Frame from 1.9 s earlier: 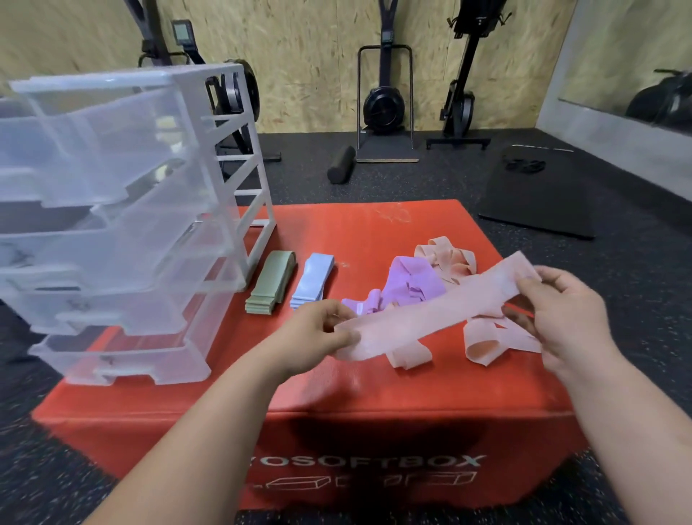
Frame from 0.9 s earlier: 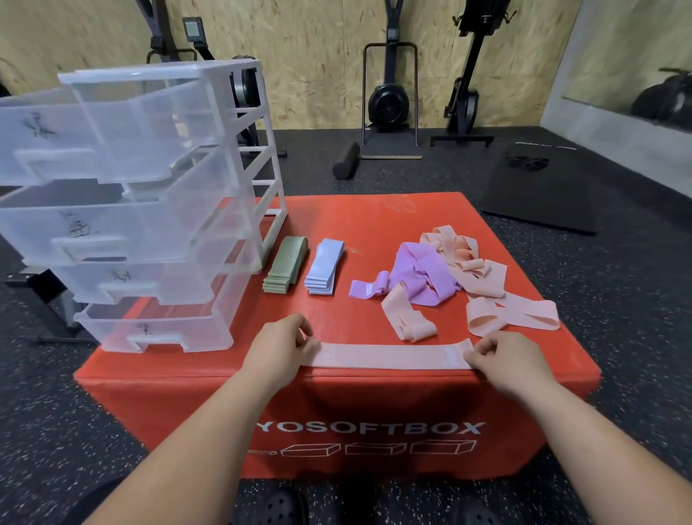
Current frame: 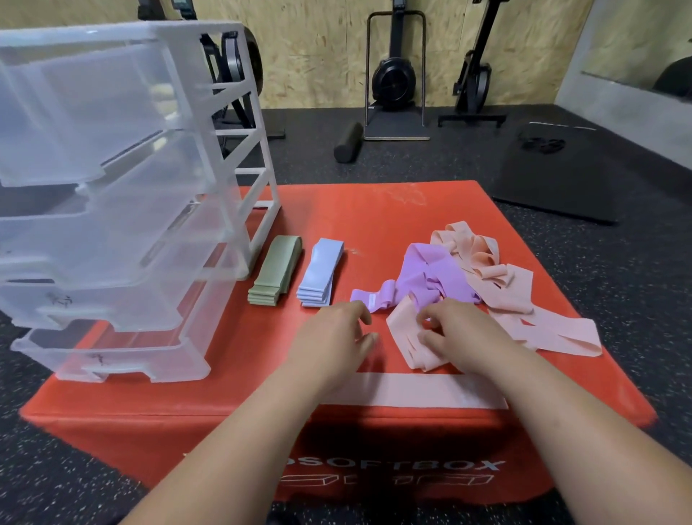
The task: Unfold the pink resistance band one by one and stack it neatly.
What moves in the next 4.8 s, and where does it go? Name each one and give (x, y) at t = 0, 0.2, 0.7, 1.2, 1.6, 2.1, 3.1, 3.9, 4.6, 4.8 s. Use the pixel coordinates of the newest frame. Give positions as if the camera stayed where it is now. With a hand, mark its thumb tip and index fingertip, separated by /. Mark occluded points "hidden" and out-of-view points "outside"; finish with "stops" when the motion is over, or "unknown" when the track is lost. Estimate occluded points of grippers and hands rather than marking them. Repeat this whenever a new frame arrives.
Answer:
pink resistance band: (409, 337) (411, 333) (408, 287) (397, 284) (382, 267) (390, 276) (396, 378) (396, 387) (399, 385) (406, 389)
left hand: (373, 330)/(369, 318) (382, 325)/(381, 316) (393, 267)/(395, 274) (384, 272)/(386, 274) (332, 237)/(336, 234) (297, 260)/(298, 255) (298, 365)/(289, 350) (306, 399)/(317, 354) (325, 393)/(331, 352) (365, 374)/(365, 338)
right hand: (422, 330)/(419, 323) (421, 333)/(426, 330) (419, 276)/(416, 262) (402, 293)/(403, 279) (422, 314)/(431, 310) (463, 298)/(464, 290) (494, 372)/(492, 356) (486, 402)/(476, 366) (494, 404)/(482, 366) (521, 365)/(514, 335)

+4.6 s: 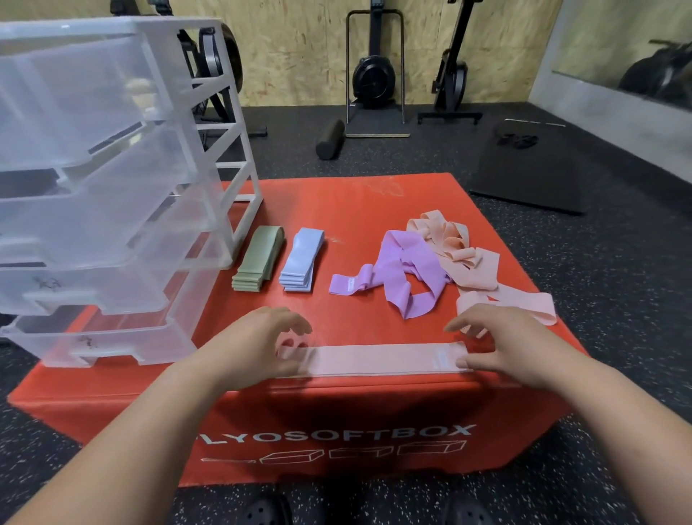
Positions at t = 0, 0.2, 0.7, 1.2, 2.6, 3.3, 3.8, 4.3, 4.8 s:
pink resistance band: (510, 302) (510, 302) (489, 293) (495, 206) (421, 235) (391, 242) (381, 238) (375, 229) (368, 216)
left hand: (306, 366)/(312, 329) (343, 346)/(343, 314) (410, 324)/(413, 309) (413, 258)/(414, 243) (387, 237)/(382, 222) (374, 229)/(386, 247) (374, 226)/(386, 229) (371, 223)/(368, 213) (388, 237)/(383, 229)
right hand: (460, 368)/(448, 335) (483, 332)/(476, 306) (473, 308)/(482, 306) (498, 216)/(499, 205) (407, 261)/(409, 233) (418, 229)/(419, 246) (410, 216)/(406, 214) (399, 214)/(395, 210) (393, 205)/(393, 203)

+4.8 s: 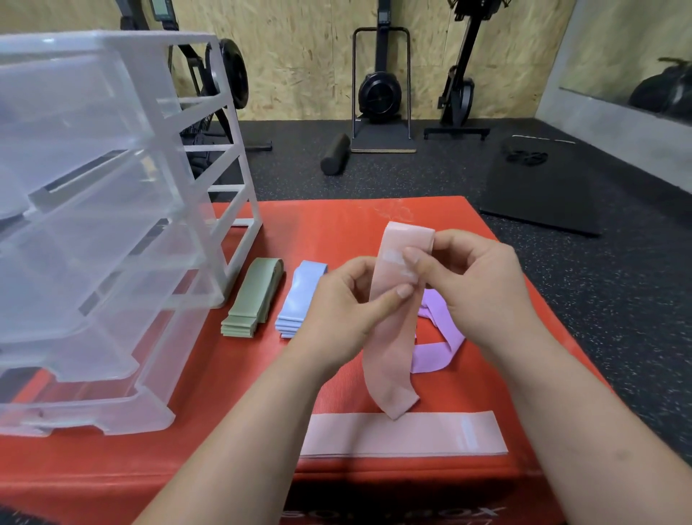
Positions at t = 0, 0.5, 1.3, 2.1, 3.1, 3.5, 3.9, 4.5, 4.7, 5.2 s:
pink resistance band: (394, 323) (447, 294) (434, 342) (395, 400) (383, 424) (383, 425) (386, 424) (390, 433) stops
pink resistance band: hidden (498, 314) (498, 314) (498, 314) (498, 314) (498, 314) (498, 314) (498, 314) (498, 314) (476, 295)
left hand: (404, 291)/(398, 280) (389, 351)/(384, 348) (343, 329)/(346, 325) (282, 396)/(280, 377) (289, 409)/(280, 392) (290, 462)/(306, 402) (294, 457)/(306, 402) (350, 403)/(350, 361) (380, 379)/(380, 344) (415, 342)/(418, 320)
right hand: (411, 255)/(412, 252) (513, 235)/(509, 230) (528, 333)/(523, 315) (503, 396)/(498, 372) (482, 418)/(477, 393) (489, 462)/(463, 408) (495, 460)/(472, 414) (490, 385)/(483, 354) (502, 352)/(500, 324) (489, 299)/(488, 297)

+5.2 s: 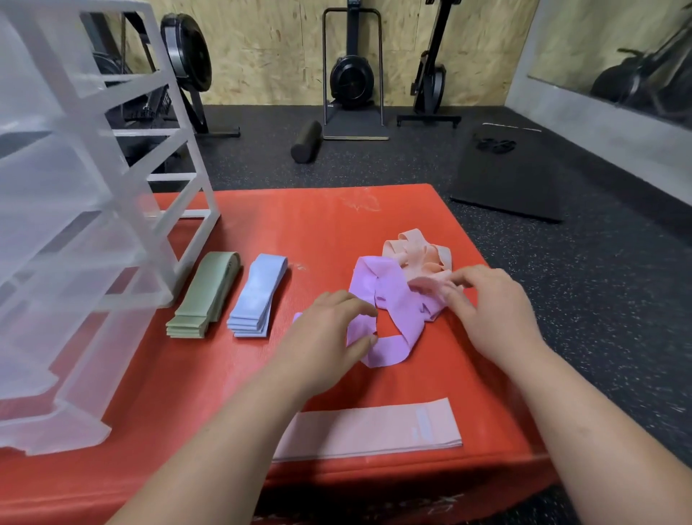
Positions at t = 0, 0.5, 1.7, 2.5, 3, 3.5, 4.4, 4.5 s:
pink resistance band: (435, 286) (399, 321) (374, 366) (341, 304) (345, 364) (341, 417) (343, 425) (343, 425)
left hand: (372, 337)/(375, 314) (378, 307)/(384, 277) (330, 301)/(342, 281) (232, 270)/(235, 269) (228, 367)/(223, 372) (217, 411)/(219, 401) (241, 471)/(262, 404) (239, 471)/(260, 410)
right hand: (446, 290)/(445, 288) (401, 301)/(395, 293) (347, 317)/(343, 285) (418, 338)/(414, 327) (451, 362)/(450, 359) (450, 408)/(444, 391) (448, 463)/(424, 406) (446, 460)/(424, 407)

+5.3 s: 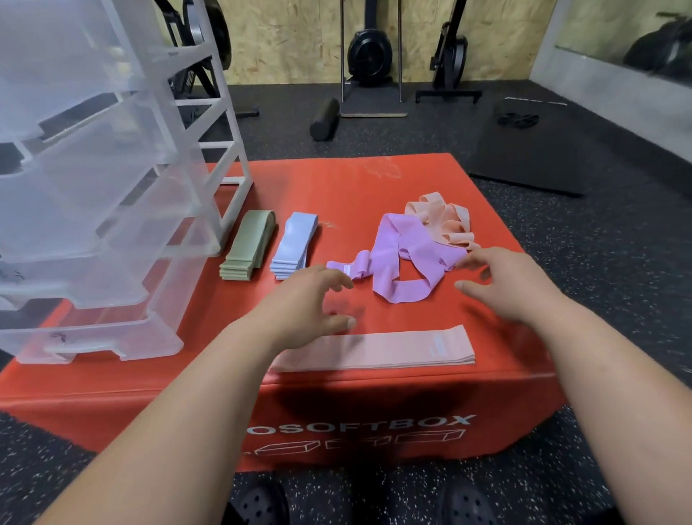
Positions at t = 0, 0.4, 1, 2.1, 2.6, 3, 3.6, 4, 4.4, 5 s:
pink resistance band: (442, 221) (442, 221) (447, 211) (391, 258) (375, 273) (363, 265) (364, 262) (354, 232) (347, 240) (369, 289)
left hand: (354, 322)/(352, 284) (387, 282)/(386, 256) (390, 266)/(394, 248) (353, 271)/(367, 254) (345, 284)/(342, 266) (346, 232)/(351, 239) (336, 228)/(344, 232) (288, 201)/(297, 202) (248, 214)/(260, 215) (268, 281)/(265, 274)
right hand: (457, 287)/(456, 271) (483, 254)/(481, 236) (474, 209)/(474, 206) (424, 252)/(421, 237) (386, 248)/(389, 241) (371, 223)/(370, 222) (352, 236)/(342, 218) (387, 254)/(393, 256) (423, 254)/(421, 251) (449, 282)/(456, 265)

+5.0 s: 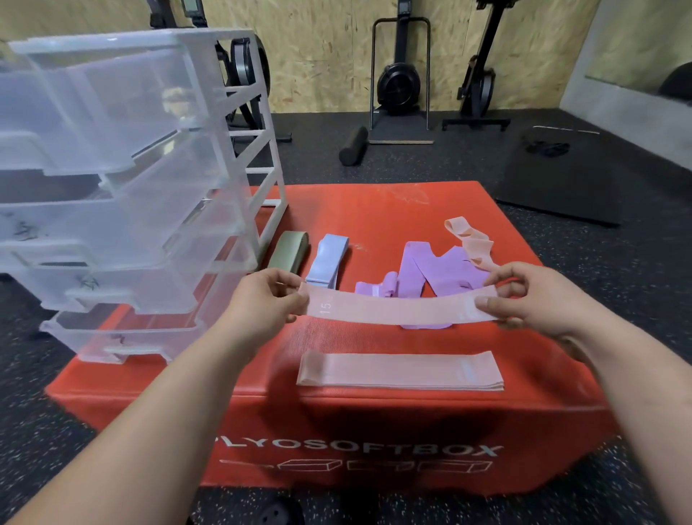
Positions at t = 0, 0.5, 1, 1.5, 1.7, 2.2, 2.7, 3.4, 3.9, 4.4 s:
pink resistance band: (398, 310) (401, 359) (400, 368) (400, 370) (401, 369) (409, 371) stops
pink resistance band: (472, 241) (472, 241) (472, 241) (472, 241) (472, 241) (472, 241) (472, 241) (467, 272) (465, 274) (458, 254)
left hand: (304, 298)/(301, 291) (309, 341)/(310, 332) (310, 349)/(311, 332) (322, 386)/(338, 340) (320, 384)/(337, 343) (384, 338)/(384, 296) (408, 282)/(409, 265) (408, 290)/(410, 274) (411, 292)/(414, 278) (405, 259)/(410, 247)
right hand: (478, 307)/(485, 291) (486, 352)/(485, 334) (478, 370)/(481, 349) (489, 399)/(465, 351) (487, 398)/(468, 356) (484, 309)/(484, 288) (496, 270)/(494, 258) (456, 315)/(456, 305) (470, 287)/(469, 285) (467, 233)/(464, 229)

